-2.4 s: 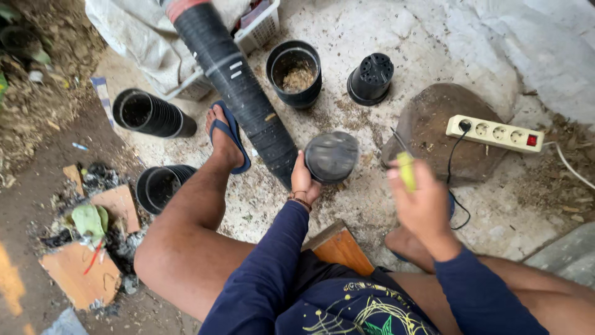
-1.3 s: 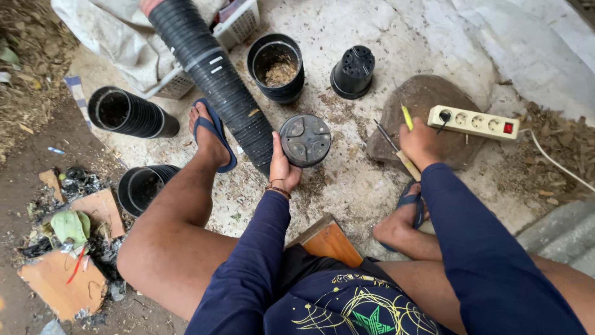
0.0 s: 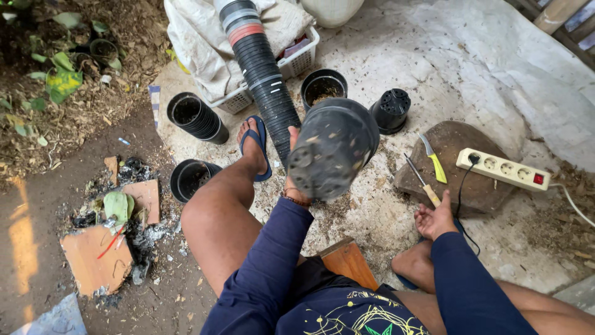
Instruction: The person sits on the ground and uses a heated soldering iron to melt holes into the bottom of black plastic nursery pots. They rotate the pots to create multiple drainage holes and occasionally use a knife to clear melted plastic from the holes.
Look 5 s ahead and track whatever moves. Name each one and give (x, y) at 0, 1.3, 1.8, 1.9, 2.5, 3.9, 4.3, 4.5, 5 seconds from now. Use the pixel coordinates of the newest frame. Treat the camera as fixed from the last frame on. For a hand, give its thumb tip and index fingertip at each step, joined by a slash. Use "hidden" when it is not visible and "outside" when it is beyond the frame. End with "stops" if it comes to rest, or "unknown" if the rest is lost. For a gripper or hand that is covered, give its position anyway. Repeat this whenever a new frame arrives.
black plastic nursery pot with white sticker: (333, 147) (364, 198) (377, 178) (374, 178) (341, 147) (344, 89) (335, 95) (334, 95) (328, 99)
soldering iron with wooden handle: (425, 185) (425, 185) (425, 185) (425, 185) (425, 185) (525, 122) (454, 151) (449, 155) (444, 162)
left hand: (293, 129)/(326, 127) (365, 166)/(362, 177) (370, 203)/(369, 208) (367, 205)/(365, 210) (334, 162)/(335, 154) (310, 96)/(333, 83) (296, 101)/(322, 89) (296, 100)/(321, 89) (293, 107)/(315, 93)
right hand: (450, 184)/(418, 203) (412, 209)/(399, 228) (407, 179)/(394, 168) (411, 181)/(395, 161) (415, 177)/(396, 184) (590, 139)/(576, 131) (504, 161)/(504, 148) (493, 163)/(493, 146) (489, 165)/(488, 150)

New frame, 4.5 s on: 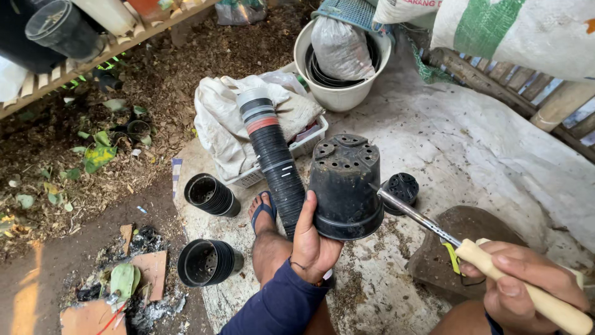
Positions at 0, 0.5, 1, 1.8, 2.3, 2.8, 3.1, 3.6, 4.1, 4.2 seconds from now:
soldering iron with wooden handle: (465, 248) (459, 251) (464, 260) (466, 264) stops
right hand: (509, 277)/(506, 258) (504, 280)/(501, 263) (502, 286)/(501, 268) (506, 292)/(506, 274) (505, 295)/(504, 279) (498, 295)/(500, 276) stops

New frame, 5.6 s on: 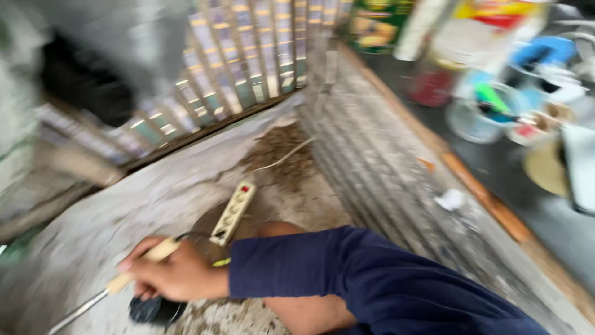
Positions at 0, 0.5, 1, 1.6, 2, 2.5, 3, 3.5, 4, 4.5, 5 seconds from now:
soldering iron with wooden handle: (113, 288) (177, 235) (170, 250) (99, 300) (135, 321) (125, 314) (118, 334) outside outside outside outside
right hand: (125, 263)/(126, 268) (154, 209)/(160, 225) (144, 210)/(149, 228) (123, 258)/(120, 270) (160, 281)/(156, 291) (146, 281)/(149, 286) (135, 308)/(132, 298) (124, 320)/(127, 307) (135, 310)/(139, 303) (133, 311)/(138, 305) (141, 308)/(147, 302)

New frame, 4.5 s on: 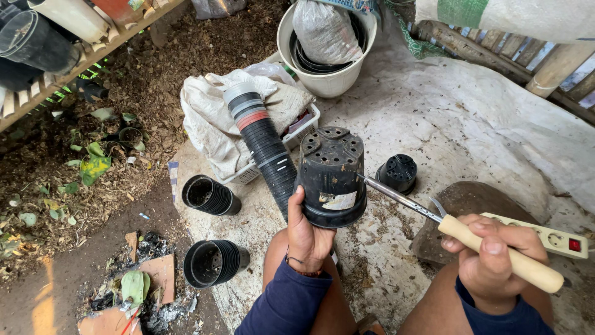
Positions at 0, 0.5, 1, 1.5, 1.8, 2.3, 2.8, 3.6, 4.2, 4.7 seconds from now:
black plastic nursery pot with white sticker: (332, 178) (332, 178) (333, 179) (334, 180) (333, 180) (328, 176) (347, 171) (339, 170) (333, 166) (342, 174)
soldering iron with wooden handle: (446, 224) (447, 226) (444, 227) (437, 225) (435, 226) (482, 206) (478, 203) (473, 200) (467, 202) (462, 213)
left hand: (299, 187)/(321, 171) (300, 188)/(321, 171) (300, 188)/(321, 171) (300, 188)/(320, 171) (299, 189)/(319, 172) (299, 184)/(316, 166) (312, 183)/(331, 166) (308, 184)/(319, 166) (297, 181)/(316, 166) (305, 181)/(323, 168)
right hand: (493, 240)/(483, 230) (494, 244)/(484, 236) (490, 242)/(481, 234) (479, 244)/(476, 234) (477, 248)/(474, 235) (521, 210)/(500, 216) unknown

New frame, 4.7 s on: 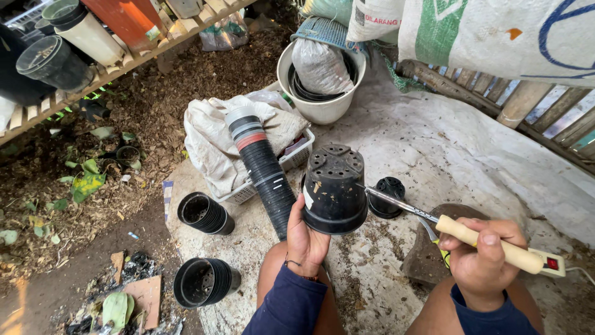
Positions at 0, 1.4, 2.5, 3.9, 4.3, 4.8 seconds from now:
black plastic nursery pot with white sticker: (335, 190) (335, 190) (335, 191) (330, 191) (337, 194) (382, 212)
soldering iron with wooden handle: (443, 223) (439, 227) (438, 225) (450, 237) (449, 210) (433, 202)
left hand: (300, 196)/(317, 184) (304, 197)/(321, 185) (303, 198)/(319, 185) (298, 197)/(316, 184) (308, 199)/(324, 188) (342, 211)/(371, 207)
right hand: (490, 236)/(476, 232) (481, 239)/(470, 239) (478, 236)/(471, 238) (498, 251)/(484, 247) (499, 226)/(476, 225) (466, 235)/(455, 212)

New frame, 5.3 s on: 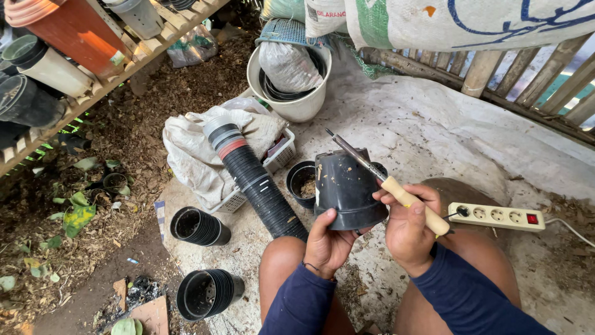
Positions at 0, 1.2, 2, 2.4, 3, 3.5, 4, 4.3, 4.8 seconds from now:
black plastic nursery pot with white sticker: (349, 191) (304, 180) (324, 181) (360, 197) (351, 189) (310, 179) (313, 178) (313, 178) (309, 181)
soldering iron with wooden handle: (389, 183) (395, 211) (420, 180) (412, 162) (401, 173) (419, 214) (408, 216) stops
left hand: (327, 205)/(345, 186) (288, 201)/(296, 181) (289, 198)/(311, 183) (320, 202)/(341, 192) (311, 198)/(341, 185) (284, 199)/(297, 183) stops
right hand: (421, 206)/(410, 186) (427, 229)/(423, 212) (468, 196)/(444, 189) (441, 186)/(431, 171) (421, 205)/(417, 182) (460, 236)/(452, 216) (444, 235)/(440, 217) stops

